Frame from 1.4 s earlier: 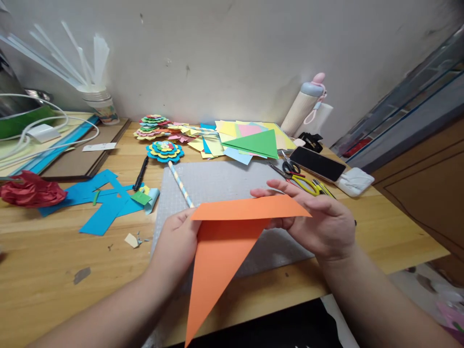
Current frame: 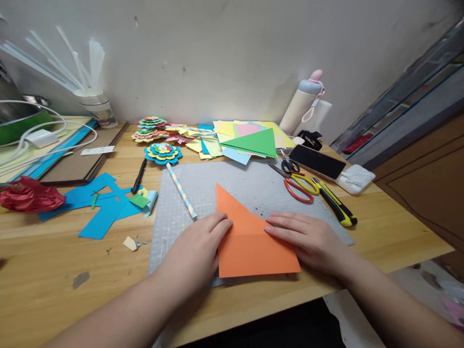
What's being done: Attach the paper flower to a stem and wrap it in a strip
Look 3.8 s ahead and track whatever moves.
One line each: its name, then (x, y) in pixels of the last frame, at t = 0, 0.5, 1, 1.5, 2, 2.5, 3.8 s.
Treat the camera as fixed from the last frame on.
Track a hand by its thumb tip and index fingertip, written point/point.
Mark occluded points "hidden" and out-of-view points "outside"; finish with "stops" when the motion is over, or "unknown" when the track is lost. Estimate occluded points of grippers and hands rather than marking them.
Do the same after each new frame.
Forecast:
orange paper sheet: (248, 242) (245, 235) (242, 220) (242, 217) (243, 220) (240, 215) (242, 220)
left hand: (215, 242)/(234, 225) (220, 251)/(227, 248) (225, 230)/(229, 211) (226, 233)/(240, 231) (226, 230)/(241, 229) (265, 254)/(278, 241) (186, 248)/(219, 246)
right hand: (286, 237)/(265, 230) (282, 248)/(274, 245) (268, 225)/(273, 211) (248, 265)/(239, 238) (295, 247)/(278, 241) stops

